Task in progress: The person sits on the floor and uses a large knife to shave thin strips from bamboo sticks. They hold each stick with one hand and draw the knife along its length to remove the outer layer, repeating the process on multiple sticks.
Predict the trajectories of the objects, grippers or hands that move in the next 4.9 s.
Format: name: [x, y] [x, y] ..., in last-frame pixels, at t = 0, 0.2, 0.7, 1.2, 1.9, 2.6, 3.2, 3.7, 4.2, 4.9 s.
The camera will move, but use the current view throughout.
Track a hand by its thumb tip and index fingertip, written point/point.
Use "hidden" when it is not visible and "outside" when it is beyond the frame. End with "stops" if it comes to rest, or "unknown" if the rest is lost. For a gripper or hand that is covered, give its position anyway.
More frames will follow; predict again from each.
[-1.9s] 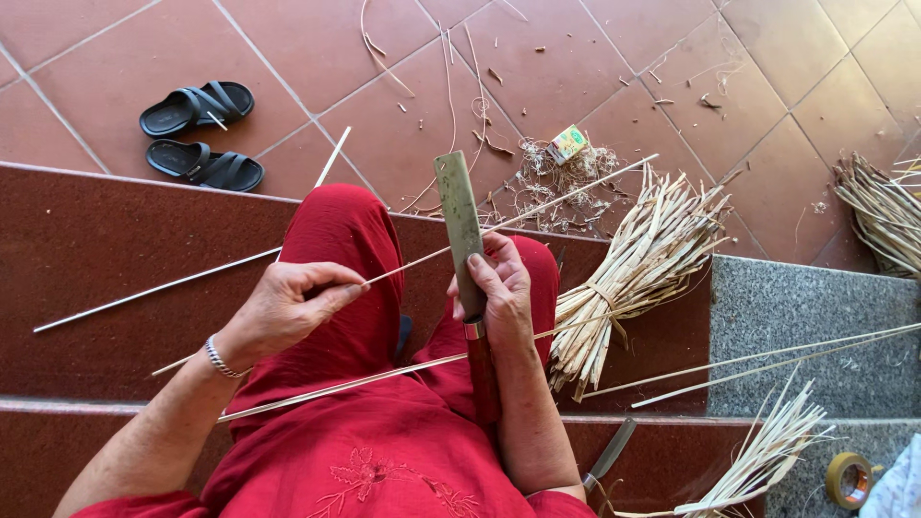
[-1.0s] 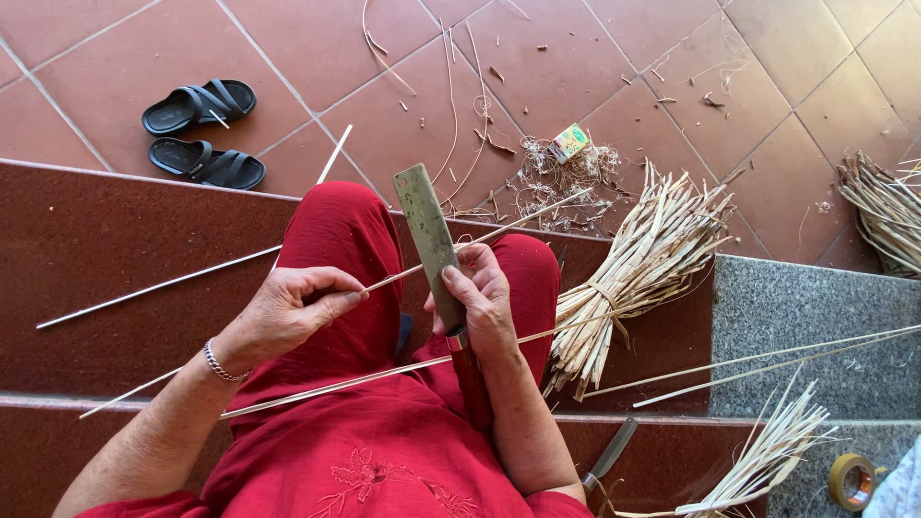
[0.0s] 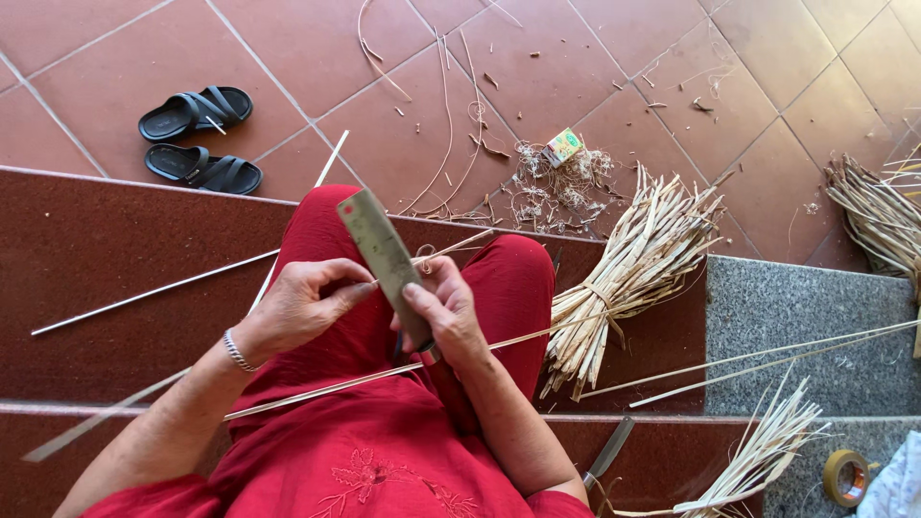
large cleaver knife with red handle: [409, 305] [414, 300] [462, 280] [430, 302] [436, 291] [458, 277] [505, 258] [450, 281] [457, 281] [501, 261]
thin bamboo strip: [266, 334] [260, 333] [258, 336] [263, 333] [393, 268] [386, 272] [354, 285] [396, 277] [388, 275] [355, 282]
left hand: [375, 289]/[381, 282] [372, 293]/[380, 285] [343, 307]/[352, 299] [400, 266]/[402, 262] [409, 264]/[421, 251] [404, 269]/[411, 266] [366, 283]/[374, 283] [406, 276]/[413, 267] [400, 274]/[408, 267] [354, 285]/[362, 284]
right hand: [412, 285]/[413, 270] [422, 281]/[421, 271] [476, 254]/[472, 248] [431, 276]/[423, 251] [435, 267]/[427, 246] [459, 256]/[453, 247] [509, 241]/[503, 228] [451, 264]/[441, 248] [459, 262]/[454, 251] [505, 243]/[496, 225]

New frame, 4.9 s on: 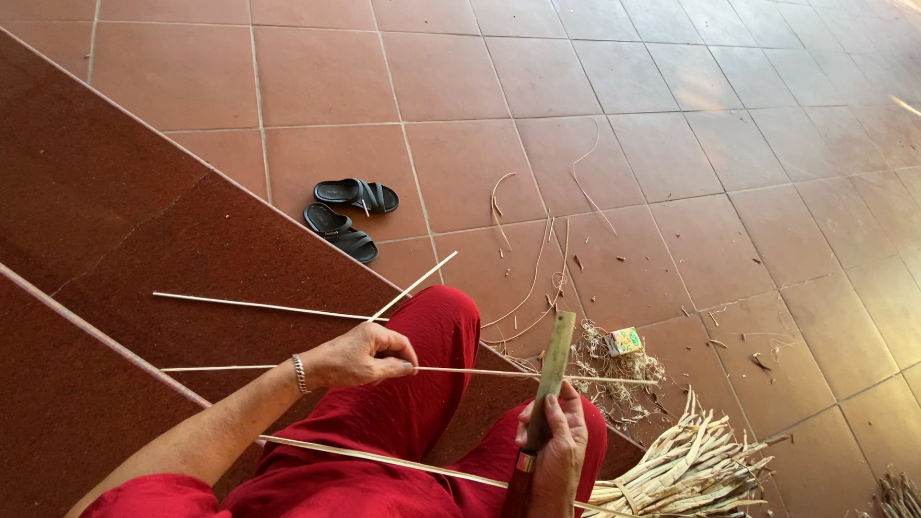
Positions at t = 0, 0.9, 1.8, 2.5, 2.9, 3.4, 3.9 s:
large cleaver knife with red handle: [543, 411] [467, 416] [506, 416] [469, 411] [464, 413] [485, 413] [461, 413]
thin bamboo strip: [410, 368] [506, 377] [456, 381] [406, 388] [380, 390] [331, 387] [348, 387]
left hand: [410, 370]/[415, 373] [421, 387]/[425, 384] [346, 374]/[358, 375] [434, 394]/[444, 394] [396, 399]/[406, 401] [366, 395]/[377, 398] [432, 396]/[440, 393]
right hand: [552, 396]/[550, 376] [478, 398]/[476, 377] [520, 399]/[515, 391] [483, 398]/[482, 388] [480, 398]/[479, 390] [500, 396]/[500, 389] [474, 398]/[476, 390]

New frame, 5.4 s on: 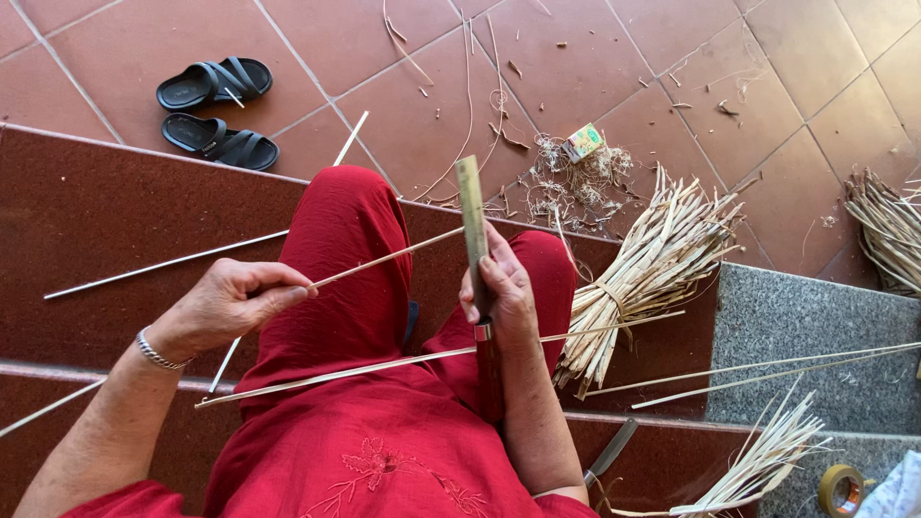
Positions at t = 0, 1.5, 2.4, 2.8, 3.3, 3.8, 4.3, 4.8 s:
large cleaver knife with red handle: [479, 281] [476, 279] [460, 283] [453, 283] [482, 269] [472, 266] [443, 284] [449, 280]
thin bamboo strip: [230, 321] [492, 158] [450, 241] [469, 235] [443, 245] [496, 223] [454, 243] [409, 258]
left hand: [302, 301]/[315, 292] [433, 218]/[442, 219] [441, 250]/[447, 248] [440, 251]/[447, 248] [375, 270]/[379, 276] [359, 265]/[360, 258] [387, 272]/[392, 275] [309, 288]/[318, 291]
right hand: [488, 258]/[478, 220] [480, 257]/[470, 218] [459, 260]/[454, 245] [453, 261]/[449, 250] [484, 246]/[478, 236] [472, 243]/[474, 231] [450, 264]/[449, 252] [459, 259]/[461, 248]

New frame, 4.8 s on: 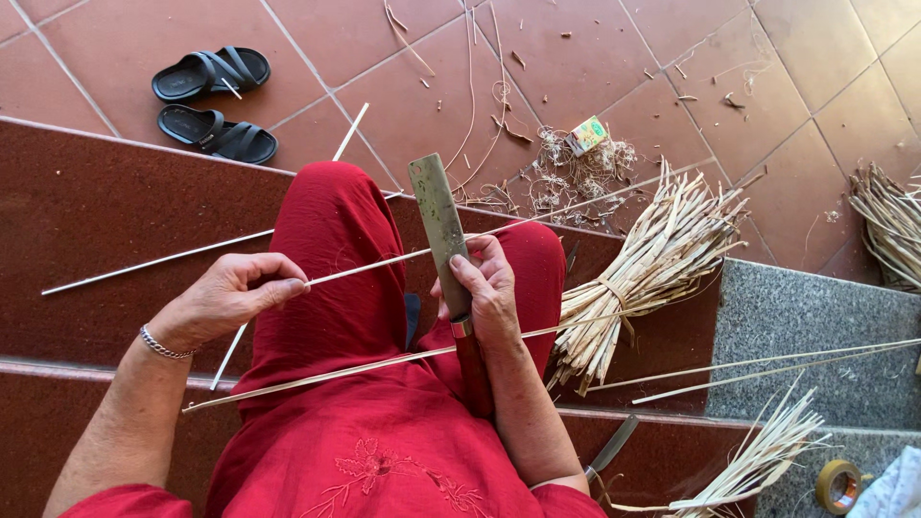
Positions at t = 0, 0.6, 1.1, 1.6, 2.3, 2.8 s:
large cleaver knife with red handle: [450, 276] [444, 278] [465, 270] [495, 269] [449, 272] [434, 281]
thin bamboo strip: [410, 255] [406, 260] [342, 277] [360, 282] [357, 270] [328, 285]
left hand: [309, 285]/[318, 288] [363, 274]/[369, 279] [298, 291]/[305, 294] [298, 240]/[303, 249] [375, 252]/[374, 228] [395, 265]/[399, 262]
right hand: [461, 256]/[463, 245] [454, 259]/[456, 248] [472, 252]/[475, 239] [503, 248]/[504, 234] [458, 255]/[461, 240] [444, 261]/[443, 248]

